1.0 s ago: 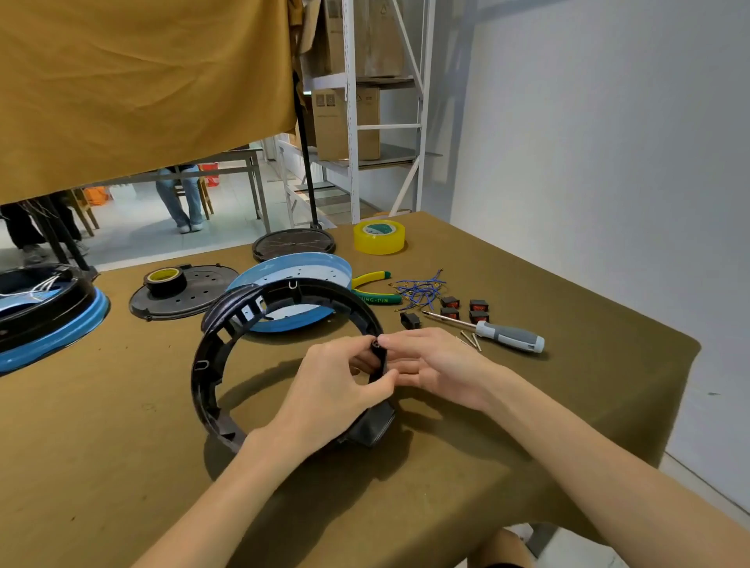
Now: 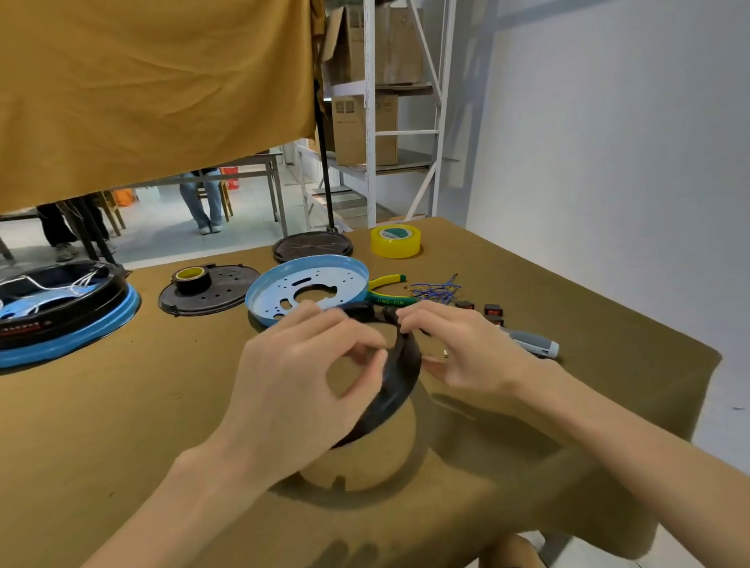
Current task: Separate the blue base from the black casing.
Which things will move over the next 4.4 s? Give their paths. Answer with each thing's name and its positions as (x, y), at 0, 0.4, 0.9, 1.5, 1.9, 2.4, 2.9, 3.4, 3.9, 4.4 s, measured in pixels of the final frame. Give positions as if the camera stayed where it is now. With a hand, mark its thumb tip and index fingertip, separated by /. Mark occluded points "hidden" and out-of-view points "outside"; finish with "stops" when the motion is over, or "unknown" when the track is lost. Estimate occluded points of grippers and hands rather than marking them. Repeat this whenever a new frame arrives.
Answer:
black ring casing: (346, 375) (337, 373) (331, 382) (332, 380) (335, 383) (333, 398) (290, 394) (287, 337) (274, 307) (274, 307)
blue perforated round base: (308, 290) (308, 290) (308, 290) (308, 290) (308, 290) (304, 288) (303, 228) (375, 240) (335, 373) (316, 400)
yellow and green pliers: (387, 289) (387, 289) (387, 289) (387, 289) (387, 289) (387, 289) (387, 289) (387, 289) (387, 289) (368, 291)
long silver screw: hidden (432, 370) (448, 371) (476, 345) hidden hidden hidden (476, 342) (476, 342) hidden
left hand: (379, 353)/(379, 340) (410, 409)/(396, 411) (406, 420)/(393, 402) (406, 415)/(401, 392) (372, 354)/(372, 359) (269, 366)/(275, 341) (220, 369)/(230, 338) (282, 340)/(268, 310) (223, 322)/(247, 325) (252, 364)/(239, 338)
right hand: (417, 357)/(401, 330) (429, 355)/(429, 320) (446, 368)/(448, 368) (490, 342)/(489, 347) (435, 317)/(436, 326) (365, 293)/(358, 275) (321, 257)/(324, 257) (444, 224)/(427, 224) (412, 332)/(391, 333) (382, 287)/(384, 284)

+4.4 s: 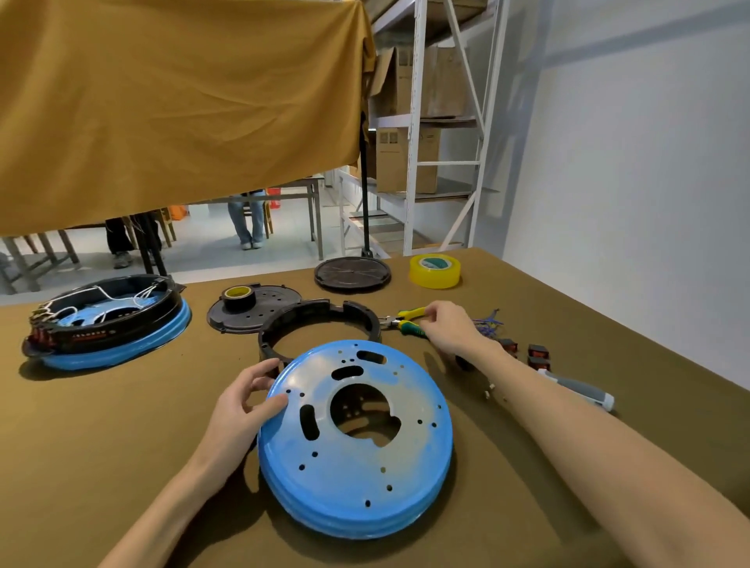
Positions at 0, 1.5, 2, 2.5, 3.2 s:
yellow and green pliers: (408, 322) (470, 413) stops
gray-handled screwdriver: (562, 384) (549, 380) (498, 379) (451, 371) (452, 381)
left hand: (295, 390)/(284, 362) (292, 390)/(292, 374) stops
right hand: (422, 320)/(424, 316) (525, 365)/(537, 357) (469, 348)/(476, 369) (427, 358)/(441, 362) (436, 367)/(457, 392)

